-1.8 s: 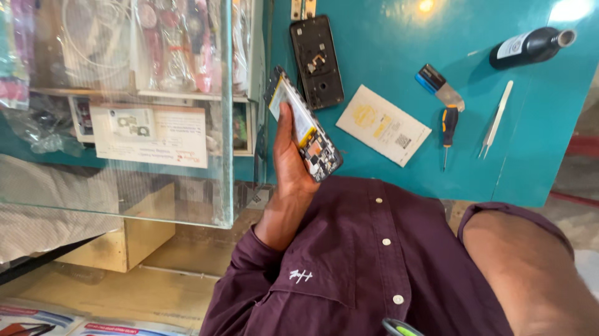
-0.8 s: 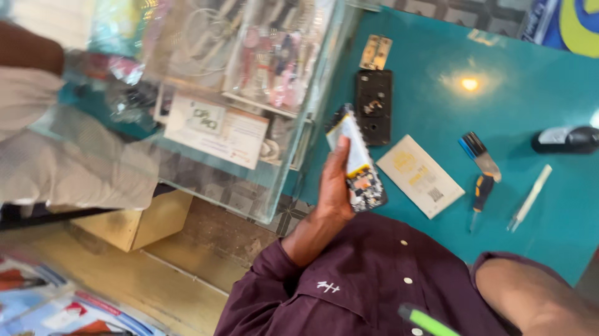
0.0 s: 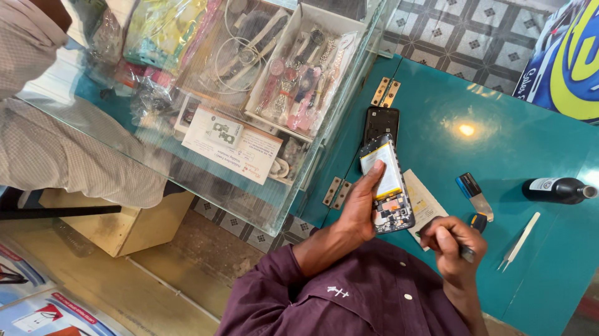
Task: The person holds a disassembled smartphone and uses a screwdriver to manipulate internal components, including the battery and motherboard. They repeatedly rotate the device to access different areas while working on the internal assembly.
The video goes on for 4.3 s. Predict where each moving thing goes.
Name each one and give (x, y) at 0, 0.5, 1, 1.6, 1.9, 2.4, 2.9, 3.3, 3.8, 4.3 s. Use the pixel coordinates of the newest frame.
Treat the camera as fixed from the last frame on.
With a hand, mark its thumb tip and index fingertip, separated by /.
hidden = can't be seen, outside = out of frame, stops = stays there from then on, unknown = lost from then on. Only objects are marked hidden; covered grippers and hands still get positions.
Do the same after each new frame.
disassembled smartphone with exposed battery: (387, 185) (398, 184) (433, 227) (417, 244) (428, 249) (420, 253) (435, 258) (425, 258) (432, 253) (426, 253)
green and black cleaning toothbrush: (465, 252) (440, 242) (530, 240) (481, 221) (478, 237) (503, 249) (540, 264) (502, 253) (528, 259) (500, 253)
left hand: (378, 163)/(393, 168) (377, 166)/(397, 166) (362, 219)/(410, 215) (417, 255)/(418, 242) (423, 258)/(421, 246) (422, 270)/(412, 255) (426, 271)/(427, 255) (422, 271)/(425, 254) (426, 268)/(428, 252) (426, 266)/(429, 251)
right hand: (440, 224)/(428, 226) (411, 210)/(420, 213) (487, 212)/(484, 208) (471, 245)/(472, 183) (476, 242)/(478, 219) (456, 245)/(456, 231) (505, 261)/(500, 248) (474, 261)/(455, 238) (513, 276)/(479, 248) (488, 265)/(459, 241)

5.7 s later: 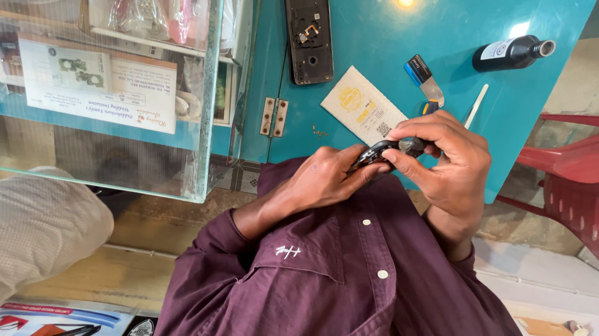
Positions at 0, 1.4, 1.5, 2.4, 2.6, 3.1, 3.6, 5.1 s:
disassembled smartphone with exposed battery: (374, 153) (385, 143) (393, 142) (363, 160) (361, 159) (352, 137) (357, 115) (357, 100)
green and black cleaning toothbrush: (415, 147) (501, 76) (520, 70) (457, 125) (463, 127) (405, 120) (392, 140) (410, 161)
left hand: (382, 172)/(366, 164) (390, 155)/(366, 157) (389, 158)/(364, 160) (358, 151)/(363, 152) (355, 151)/(362, 153) (343, 105)/(362, 116) (348, 81)/(373, 93) (335, 84)/(352, 79)
right hand: (385, 150)/(399, 133) (406, 133)/(395, 116) (414, 123)/(403, 107) (417, 142)/(414, 136) (435, 142)/(433, 138) (393, 125)/(393, 121) (385, 142)/(387, 138) (394, 148)/(393, 144)

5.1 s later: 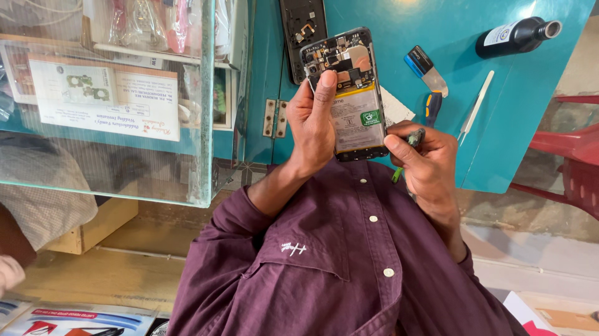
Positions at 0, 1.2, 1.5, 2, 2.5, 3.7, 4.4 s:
disassembled smartphone with exposed battery: (348, 95) (354, 104) (357, 108) (363, 117) (368, 125) (366, 116) (378, 95)
green and black cleaning toothbrush: (407, 154) (410, 145) (414, 136) (419, 127) (426, 119) (427, 115) (441, 143)
left hand: (325, 81)/(342, 75) (333, 92)/(347, 83) (338, 96)/(353, 90) (347, 105)/(359, 99) (356, 113)/(367, 110) (353, 99)/(367, 97) (352, 101)/(365, 79)
right hand: (390, 141)/(388, 137) (387, 136)/(389, 134) (388, 131)/(393, 126) (392, 127)/(400, 121) (401, 118)/(406, 112) (404, 103)/(397, 105) (421, 119)/(425, 104)

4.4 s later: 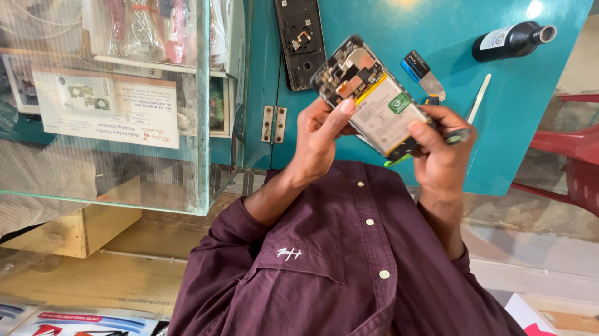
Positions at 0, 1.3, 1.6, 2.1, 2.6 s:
disassembled smartphone with exposed battery: (371, 99) (357, 154) (349, 150) (348, 155) (341, 158)
green and black cleaning toothbrush: (435, 145) (436, 129) (449, 107) (428, 120) (439, 111)
left hand: (344, 106)/(357, 83) (368, 150)/(372, 138) (353, 149)/(355, 138) (356, 154)/(354, 143) (353, 156)/(350, 144)
right hand: (414, 121)/(418, 106) (387, 127)/(387, 102) (410, 103)/(414, 89) (386, 119)/(390, 105) (371, 120)/(371, 106)

